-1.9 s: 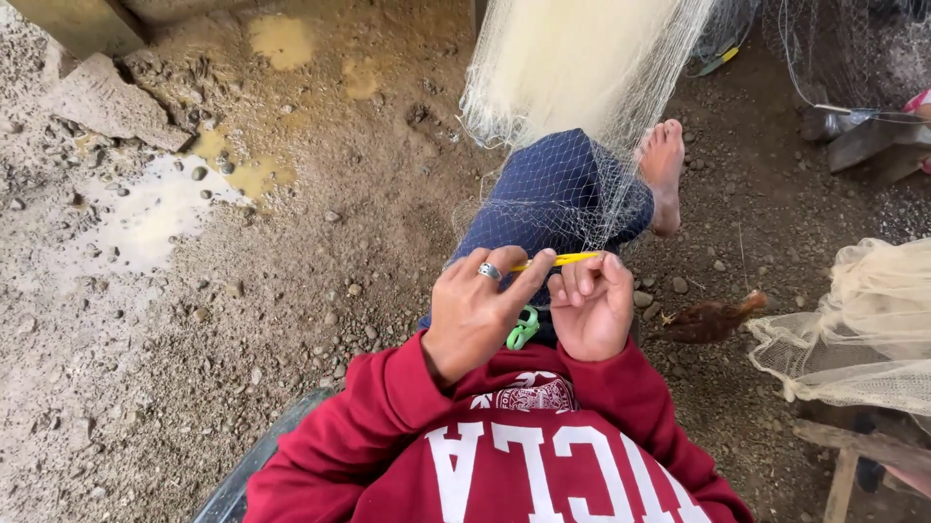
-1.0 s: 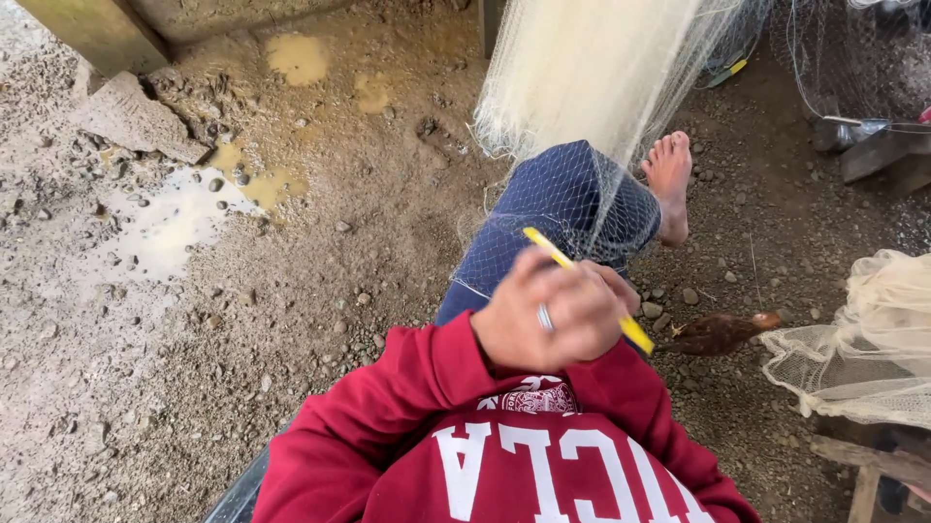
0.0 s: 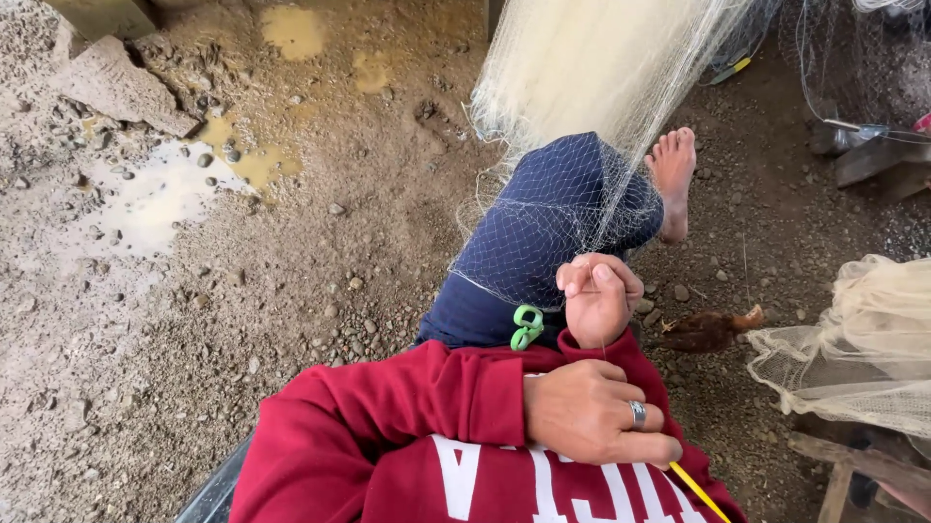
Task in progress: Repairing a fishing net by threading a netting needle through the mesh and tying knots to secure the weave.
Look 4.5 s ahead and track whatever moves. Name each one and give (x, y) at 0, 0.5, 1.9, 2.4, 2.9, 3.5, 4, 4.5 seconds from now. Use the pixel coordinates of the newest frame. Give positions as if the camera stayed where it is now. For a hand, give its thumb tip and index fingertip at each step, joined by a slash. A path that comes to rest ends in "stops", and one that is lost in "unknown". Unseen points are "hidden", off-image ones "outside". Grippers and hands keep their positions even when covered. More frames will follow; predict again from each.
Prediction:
yellow netting needle: (675, 468) (648, 451) (608, 216) (589, 191) (595, 189) (631, 219) (663, 324) (612, 381)
white fishing net: (585, 116) (579, 120) (623, 111) (620, 116) (625, 121) (631, 114) (626, 110) (608, 122)
left hand: (661, 449)/(672, 438) (622, 443)/(639, 439) (591, 218)/(618, 209) (610, 196)/(627, 200) (614, 190)/(630, 199) (649, 230)/(665, 227) (664, 347)/(677, 355) (622, 384)/(640, 386)
right hand: (601, 272)/(586, 266) (595, 272)/(593, 271) (680, 260)/(672, 263) (673, 266)/(680, 273) (685, 262)/(691, 281) (674, 261)/(683, 281) (661, 261)/(671, 274) (656, 243)/(672, 249)

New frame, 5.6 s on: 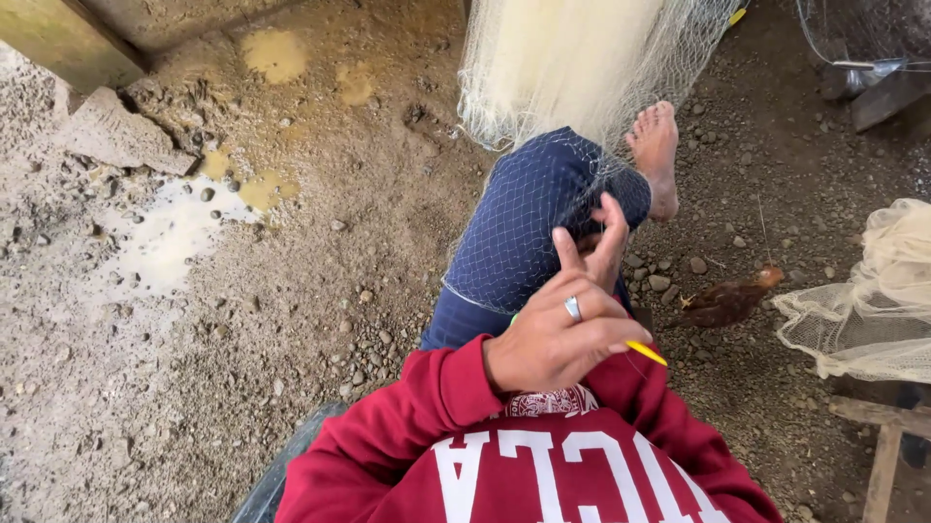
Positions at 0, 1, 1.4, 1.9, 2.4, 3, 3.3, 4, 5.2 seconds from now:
yellow netting needle: (611, 337) (608, 368) (553, 327) (592, 385) (641, 414) (647, 409) (651, 414) (651, 432) (622, 392)
white fishing net: (564, 113) (562, 115) (558, 119) (561, 129) (574, 134) (570, 136) (570, 137) (568, 135) (581, 129)
left hand: (622, 344)/(647, 329) (606, 374)/(635, 369) (556, 334)/(586, 327) (600, 397)/(617, 391) (649, 421)/(666, 421) (652, 419)/(676, 415) (654, 422)/(680, 420) (651, 440)/(678, 440) (628, 405)/(653, 402)
right hand: (555, 227)/(601, 196) (599, 198)/(616, 171) (613, 212)/(617, 213) (647, 261)/(672, 255) (640, 270)/(642, 263) (636, 270)/(636, 246) (640, 273)/(641, 248) (627, 280)/(626, 270) (656, 286)/(659, 280)

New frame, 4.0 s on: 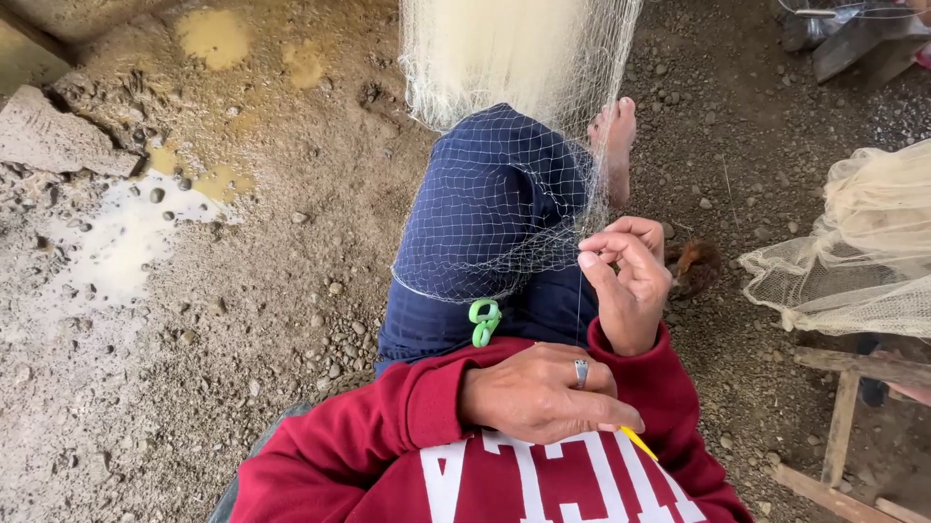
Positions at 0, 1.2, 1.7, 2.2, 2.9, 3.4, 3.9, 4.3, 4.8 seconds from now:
yellow netting needle: (608, 415) (579, 377) (476, 257) (407, 247) (303, 266) (509, 259) (526, 260) (546, 260) (630, 221)
white fishing net: (512, 110) (526, 103) (523, 101) (530, 91) (525, 92) (522, 91) (531, 93) (518, 93) (494, 92)
left hand: (608, 423)/(634, 422) (585, 390)/(609, 384) (470, 256)/(485, 246) (405, 236)/(426, 231) (306, 251)/(331, 252) (522, 268)/(554, 251) (524, 266)/(554, 253) (550, 273)/(584, 251) (630, 209)/(650, 206)
right hand: (583, 259)/(581, 250) (613, 264)/(615, 257) (606, 263)/(608, 263) (608, 270)/(609, 268) (594, 260)/(597, 257) (588, 266)/(588, 255) (591, 266)/(590, 265) (588, 260)/(584, 262) (551, 266)/(570, 274)

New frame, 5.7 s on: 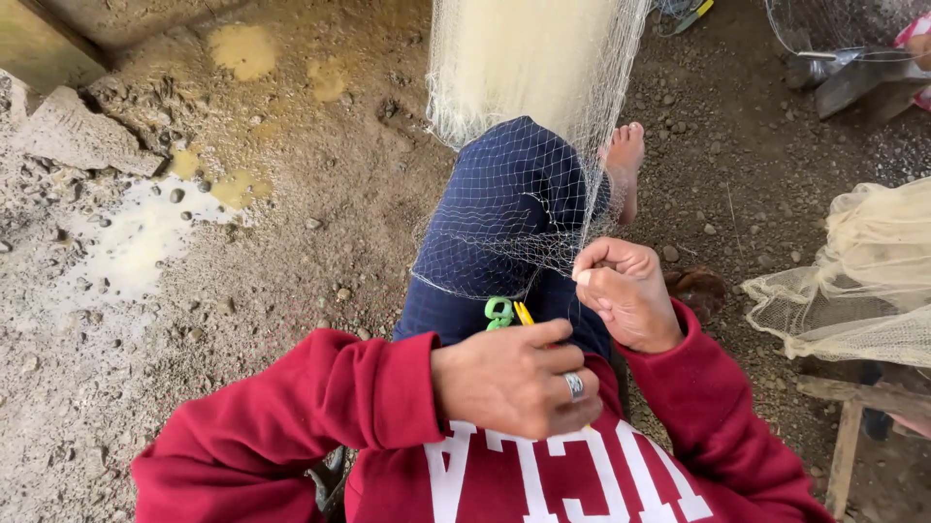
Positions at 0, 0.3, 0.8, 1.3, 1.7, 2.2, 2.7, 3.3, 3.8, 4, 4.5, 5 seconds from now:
yellow netting needle: (538, 337) (511, 287) (536, 296) (516, 267) (546, 300) (508, 254) (574, 352) (490, 325) (505, 354) (519, 368) (519, 368) (512, 366)
left hand: (576, 392)/(592, 390) (551, 301)/(564, 303) (568, 324)/(563, 329) (568, 297)/(559, 294) (566, 326)/(565, 334) (553, 279)/(544, 274) (599, 360)/(623, 365) (486, 334)/(499, 302) (527, 363)/(560, 350) (535, 378)/(571, 372) (544, 391)/(575, 392) (537, 383)/(570, 381)
right hand: (585, 281)/(582, 273) (584, 273)/(582, 271) (577, 266)/(568, 262) (573, 267)/(568, 262) (576, 266)/(571, 261) (574, 268)/(572, 262) (574, 268)/(571, 260) (574, 262)/(573, 253) (566, 278)/(565, 269) (559, 284)/(554, 281) (570, 277)/(565, 281) (601, 285)/(589, 285)

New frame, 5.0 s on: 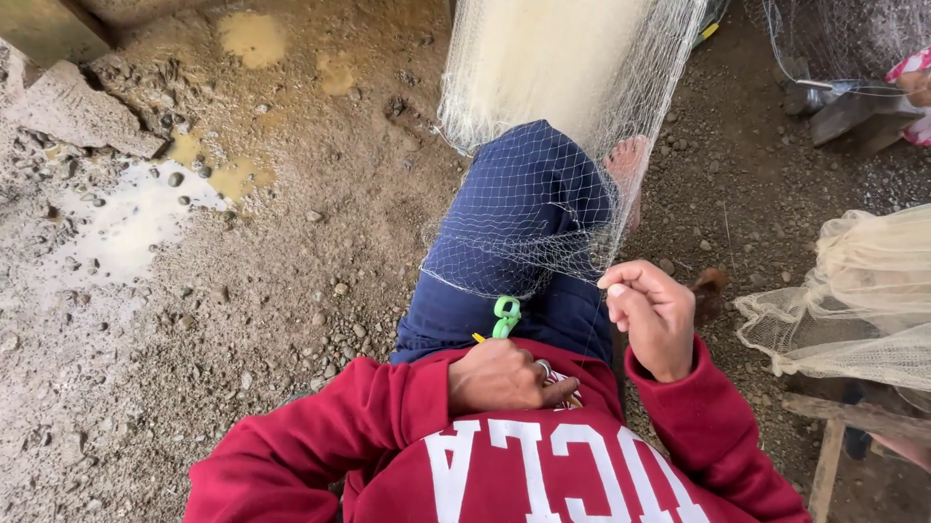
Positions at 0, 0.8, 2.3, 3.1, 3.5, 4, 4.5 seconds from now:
yellow netting needle: (518, 365) (515, 280) (544, 273) (548, 263) (553, 260) (599, 258) (529, 256)
white fishing net: (553, 122) (557, 108) (565, 105) (563, 103) (563, 102) (556, 101) (556, 108)
left hand: (542, 382)/(575, 382) (508, 300)/(549, 265) (545, 276)/(570, 256) (544, 267)/(569, 247) (551, 267)/(574, 246) (615, 272)/(628, 256) (562, 260)/(579, 264)
right hand: (613, 288)/(602, 288) (607, 254)/(603, 257) (600, 276)/(597, 279) (603, 264)/(600, 268) (601, 262)/(598, 265) (592, 279)/(585, 275) (609, 273)/(603, 266)

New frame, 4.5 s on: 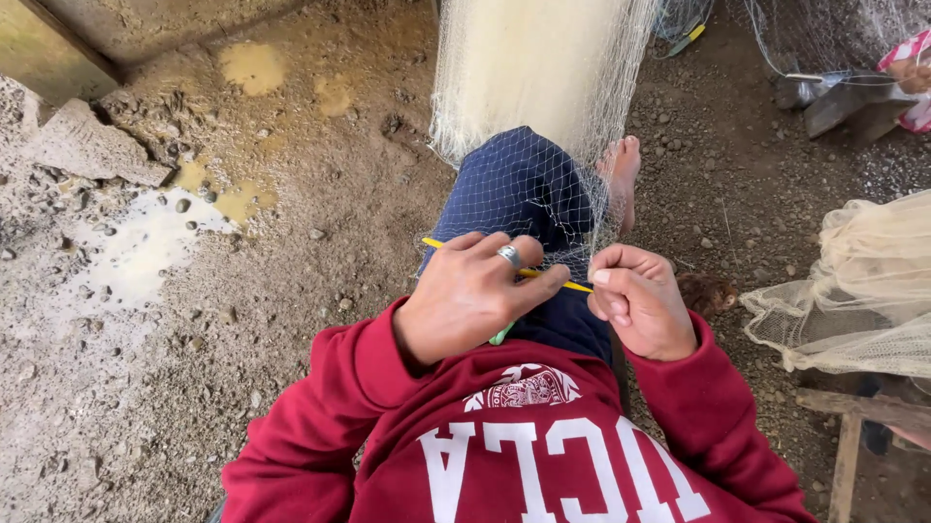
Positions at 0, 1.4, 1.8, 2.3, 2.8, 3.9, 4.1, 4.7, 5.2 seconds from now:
yellow netting needle: (512, 266) (532, 221) (538, 328) (415, 318) (505, 369) (540, 224) (511, 266) (518, 276) (561, 291)
left hand: (543, 268)/(560, 271) (575, 246)/(567, 246) (588, 360)/(590, 366) (424, 336)/(444, 308) (535, 382)/(567, 379) (522, 283)/(553, 248) (517, 271)/(553, 250) (530, 286)/(560, 265) (576, 314)/(600, 294)
right hand: (597, 279)/(591, 272) (582, 262)/(582, 260) (573, 274)/(571, 268) (580, 276)/(577, 273) (575, 288)/(571, 290) (613, 263)/(602, 268) (623, 250)/(594, 272) (617, 271)/(585, 290) (599, 283)/(573, 296)

